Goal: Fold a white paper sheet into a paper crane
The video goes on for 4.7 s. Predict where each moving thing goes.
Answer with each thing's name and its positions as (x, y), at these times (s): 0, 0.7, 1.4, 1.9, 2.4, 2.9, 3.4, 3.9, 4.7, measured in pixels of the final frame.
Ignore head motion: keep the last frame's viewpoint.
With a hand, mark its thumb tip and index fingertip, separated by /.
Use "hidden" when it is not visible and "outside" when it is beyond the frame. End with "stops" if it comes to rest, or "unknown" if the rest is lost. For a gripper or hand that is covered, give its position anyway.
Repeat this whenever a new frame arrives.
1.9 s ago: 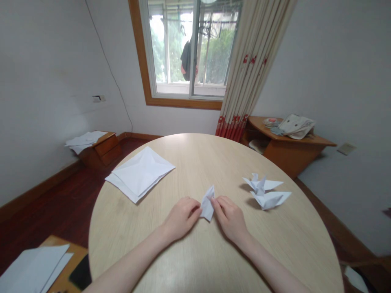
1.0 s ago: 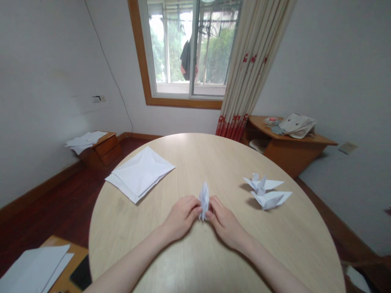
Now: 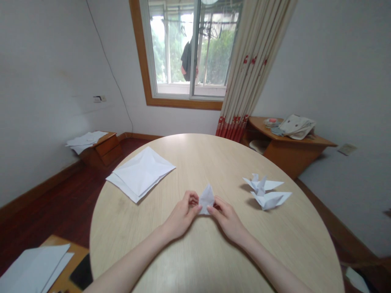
white paper crane: (206, 201) (204, 202) (205, 207) (204, 210) (206, 214) (206, 212) (206, 212) (205, 214) (202, 206)
left hand: (200, 205)/(200, 200) (197, 202)/(201, 196) (204, 205)/(205, 206) (203, 203)/(205, 208) (204, 207)/(202, 212) (203, 209)/(201, 216) (195, 211)/(196, 214) (201, 203)/(197, 215) (191, 192)/(190, 199)
right hand: (207, 206)/(208, 212) (209, 204)/(206, 201) (204, 210)/(205, 205) (208, 205)/(204, 208) (208, 206)/(206, 211) (209, 207)/(211, 215) (213, 212)/(209, 216) (210, 205)/(212, 220) (214, 196)/(218, 206)

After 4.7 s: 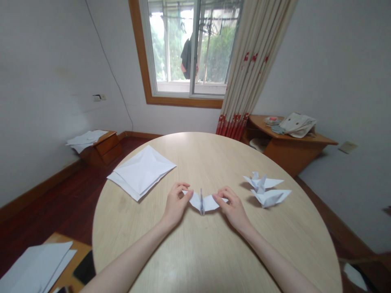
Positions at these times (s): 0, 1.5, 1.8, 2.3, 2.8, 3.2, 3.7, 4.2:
white paper crane: (202, 203) (201, 194) (201, 194) (201, 197) (203, 198) (201, 198) (201, 200) (204, 205)
left hand: (192, 190)/(190, 197) (178, 185)/(179, 191) (178, 185)/(179, 191) (181, 185)/(181, 190) (191, 198)/(200, 190) (195, 198)/(202, 194) (191, 197)/(197, 187) (194, 199)/(201, 192)
right hand: (214, 193)/(219, 204) (219, 189)/(222, 199) (220, 190)/(222, 199) (217, 192)/(220, 201) (218, 192)/(221, 201) (217, 192)/(219, 203) (215, 195)/(216, 193) (211, 200)/(211, 201)

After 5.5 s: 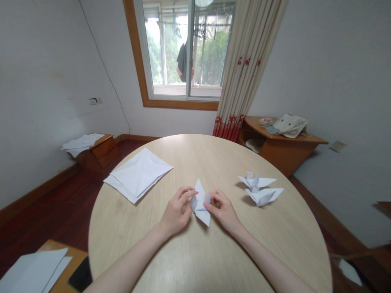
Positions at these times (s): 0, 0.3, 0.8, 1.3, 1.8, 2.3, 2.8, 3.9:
white paper crane: (200, 203) (200, 203) (203, 203) (201, 205) (201, 211) (206, 219) (206, 215) (218, 187)
left hand: (188, 203)/(200, 194) (189, 201)/(197, 192) (194, 200)/(192, 199) (192, 197)/(195, 196) (195, 199)/(194, 205) (200, 207)/(201, 212) (197, 202)/(193, 195) (204, 184)/(192, 192)
right hand: (204, 202)/(205, 204) (204, 201)/(206, 204) (208, 200)/(209, 203) (206, 202)/(206, 204) (208, 204)/(207, 208) (216, 196)/(209, 190) (214, 196)/(215, 201) (243, 177)/(241, 178)

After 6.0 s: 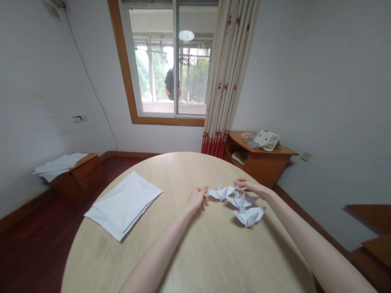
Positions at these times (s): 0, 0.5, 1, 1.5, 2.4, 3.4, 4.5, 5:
creased white square paper sheet: (126, 203) (126, 203) (126, 203) (126, 203) (129, 201) (132, 198) (152, 202) (168, 215)
right hand: (233, 182)/(233, 184) (235, 176)/(233, 170) (185, 179)/(183, 174) (165, 184)/(167, 181) (160, 196)/(161, 190) unknown

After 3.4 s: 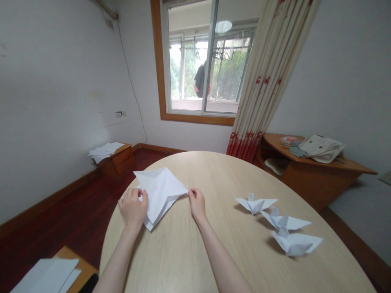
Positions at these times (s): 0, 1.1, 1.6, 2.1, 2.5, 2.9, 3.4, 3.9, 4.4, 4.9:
creased white square paper sheet: (159, 191) (179, 200) (194, 218) (198, 230) (203, 234) (204, 235) (206, 241) (208, 240) stops
left hand: (142, 191)/(142, 195) (161, 195)/(159, 203) (177, 206)/(176, 213) (177, 215)/(171, 223) (191, 229)/(192, 222) (202, 254)/(203, 224) (205, 258)/(209, 227) (201, 255)/(213, 236) outside/(210, 238) (190, 277)/(213, 246)

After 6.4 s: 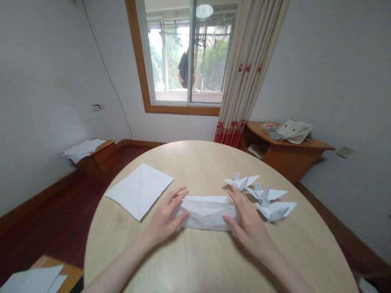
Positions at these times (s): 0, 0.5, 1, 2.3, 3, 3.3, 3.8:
left hand: (185, 211)/(189, 191) (186, 210)/(193, 194) (192, 217)/(200, 198) (199, 226)/(196, 208) (200, 223)/(198, 207) (201, 226)/(199, 206) (196, 228)/(199, 205)
right hand: (227, 213)/(227, 189) (228, 213)/(229, 193) (211, 222)/(208, 202) (206, 228)/(202, 209) (205, 225)/(202, 209) (205, 228)/(202, 209) (210, 228)/(202, 210)

